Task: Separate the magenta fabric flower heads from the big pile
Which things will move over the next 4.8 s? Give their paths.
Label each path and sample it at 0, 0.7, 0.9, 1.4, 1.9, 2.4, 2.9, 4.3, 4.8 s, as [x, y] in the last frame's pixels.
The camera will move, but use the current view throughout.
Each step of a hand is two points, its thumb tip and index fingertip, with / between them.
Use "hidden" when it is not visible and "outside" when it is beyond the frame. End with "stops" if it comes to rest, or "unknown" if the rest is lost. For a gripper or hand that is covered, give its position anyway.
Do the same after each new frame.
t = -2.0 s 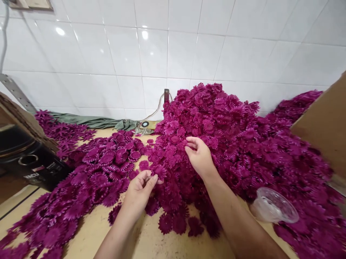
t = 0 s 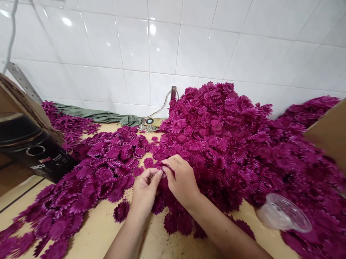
stack of magenta fabric flower heads: [161, 169] [159, 167] [144, 165] [154, 179] [159, 175] [156, 178] [153, 169] [156, 175] [156, 181]
left hand: [165, 171]/[163, 173] [152, 168]/[153, 172] [142, 167]/[141, 172] [159, 177]/[162, 175] [160, 175]/[162, 169] [160, 175]/[157, 178] [154, 169]/[149, 170] [157, 172]/[153, 167] [165, 177]/[167, 172]
right hand: [166, 166]/[160, 164] [176, 156]/[172, 159] [193, 144]/[190, 141] [156, 172]/[163, 176] [164, 168]/[169, 177] [158, 174]/[165, 182] [182, 155]/[181, 146] [157, 181]/[153, 178] [161, 169]/[170, 179]

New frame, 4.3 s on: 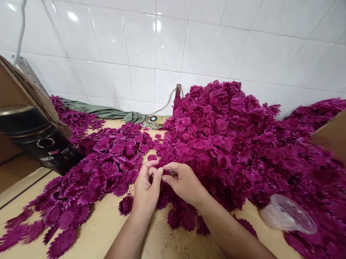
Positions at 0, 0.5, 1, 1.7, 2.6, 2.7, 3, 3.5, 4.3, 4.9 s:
stack of magenta fabric flower heads: [161, 171] [161, 177] [149, 167] [175, 170] [159, 157] [176, 168] [179, 170] [158, 150] [179, 161] [176, 164]
left hand: [161, 169]/[157, 163] [170, 173]/[172, 168] [142, 158]/[142, 163] [177, 169]/[180, 167] [169, 156]/[168, 150] [178, 165]/[180, 163] [184, 169]/[184, 167] [159, 145]/[156, 149] [185, 166]/[179, 163] [179, 160]/[171, 171]
right hand: [162, 178]/[158, 175] [166, 166]/[174, 176] [167, 179]/[170, 180] [177, 165]/[183, 174] [181, 168]/[182, 168] [180, 166]/[184, 171] [180, 166]/[188, 174] [180, 181]/[188, 188] [176, 167]/[177, 163] [173, 166]/[174, 164]

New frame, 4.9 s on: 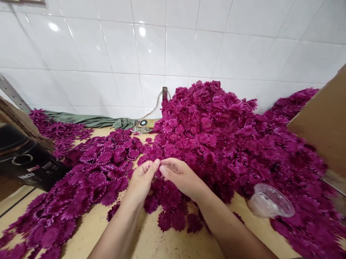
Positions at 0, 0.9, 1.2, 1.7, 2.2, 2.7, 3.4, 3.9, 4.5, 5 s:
stack of magenta fabric flower heads: [159, 166] [139, 163] [150, 144] [176, 168] [178, 166] [175, 165] [167, 166] [146, 153] [168, 176] [139, 162]
left hand: [161, 162]/[156, 173] [138, 148]/[136, 166] [153, 142]/[152, 145] [182, 173]/[184, 166] [177, 168]/[181, 164] [177, 163]/[177, 165] [171, 166]/[169, 167] [146, 153]/[141, 152] [172, 179]/[172, 168] [140, 164]/[132, 167]
right hand: [156, 168]/[158, 166] [166, 172]/[166, 173] [178, 170]/[183, 170] [182, 161]/[184, 165] [179, 167]/[183, 165] [177, 165]/[183, 166] [170, 170]/[171, 179] [177, 182]/[180, 185] [173, 171]/[180, 172] [178, 170]/[184, 169]

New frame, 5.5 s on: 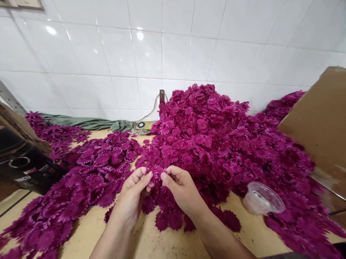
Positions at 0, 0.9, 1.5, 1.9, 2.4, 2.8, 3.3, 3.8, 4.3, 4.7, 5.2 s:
stack of magenta fabric flower heads: [155, 175] [153, 166] [156, 168] [145, 163] [169, 168] [168, 168] [145, 155] [173, 167] hidden hidden hidden
layered magenta fabric flower head: [148, 205] [148, 205] [148, 205] [148, 205] [148, 205] [148, 205] [148, 205] [148, 205] [148, 205] [147, 204] [146, 182]
left hand: [152, 172]/[146, 173] [161, 168]/[156, 169] [159, 165]/[151, 180] [155, 165]/[151, 161] [174, 170]/[176, 170] [172, 166]/[168, 169] [154, 155]/[151, 150] [176, 169]/[176, 172] [140, 157]/[143, 150] [117, 214]/[119, 204] [132, 201]/[136, 190]
right hand: [160, 173]/[163, 183] [157, 167]/[157, 166] [156, 166]/[156, 168] [181, 149]/[185, 148] [171, 157]/[179, 167] [167, 163]/[177, 173] [187, 164]/[191, 163] [176, 164]/[181, 168] [204, 145]/[204, 142] [154, 216]/[153, 210] [154, 182]/[150, 183]

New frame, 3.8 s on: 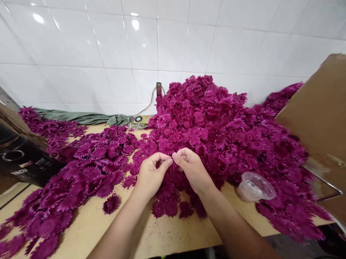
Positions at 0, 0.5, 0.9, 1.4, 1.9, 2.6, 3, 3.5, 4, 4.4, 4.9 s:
layered magenta fabric flower head: [144, 194] [144, 194] [144, 194] [143, 173] [167, 161] [181, 157] [177, 166] [152, 159] [169, 166] [157, 157] [161, 162]
left hand: [172, 161]/[172, 163] [137, 149]/[139, 143] [116, 203]/[118, 195] [129, 192]/[133, 182] [171, 166]/[170, 154] [177, 156]/[177, 153] [183, 171]/[181, 152] [156, 152]/[156, 152] [168, 158]/[166, 157] [154, 156]/[153, 149] [171, 160]/[166, 157]
right hand: [171, 156]/[177, 160] [201, 138]/[201, 134] [151, 205]/[150, 200] [150, 174]/[147, 174] [172, 157]/[177, 169] [177, 161]/[182, 172] [177, 157]/[182, 171] [183, 152]/[189, 166] [172, 161]/[177, 175] [196, 139]/[198, 131] [170, 163]/[163, 159]

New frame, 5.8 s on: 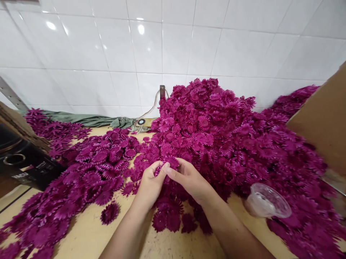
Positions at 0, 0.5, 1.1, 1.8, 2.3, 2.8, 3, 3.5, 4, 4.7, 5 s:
layered magenta fabric flower head: [164, 168] [163, 167] [169, 165] [166, 163] [162, 169] [174, 167] [171, 164] [169, 165] [167, 168] [167, 165] [173, 167]
left hand: [172, 164]/[168, 170] [170, 163]/[171, 159] [179, 164]/[174, 161] [172, 158]/[169, 164] [173, 167]/[171, 164] [181, 166]/[181, 161] [178, 165]/[175, 159] [175, 163]/[173, 161] [173, 159]/[171, 170] [174, 161]/[176, 155] [179, 162]/[181, 167]
right hand: [166, 169]/[165, 165] [178, 156]/[180, 169] [171, 168]/[185, 179] [168, 167]/[168, 158] [188, 152]/[189, 150] [180, 155]/[187, 169] [178, 164]/[179, 167] [171, 170]/[176, 157] [171, 167]/[170, 168] [179, 157]/[187, 167] [180, 158]/[189, 171]

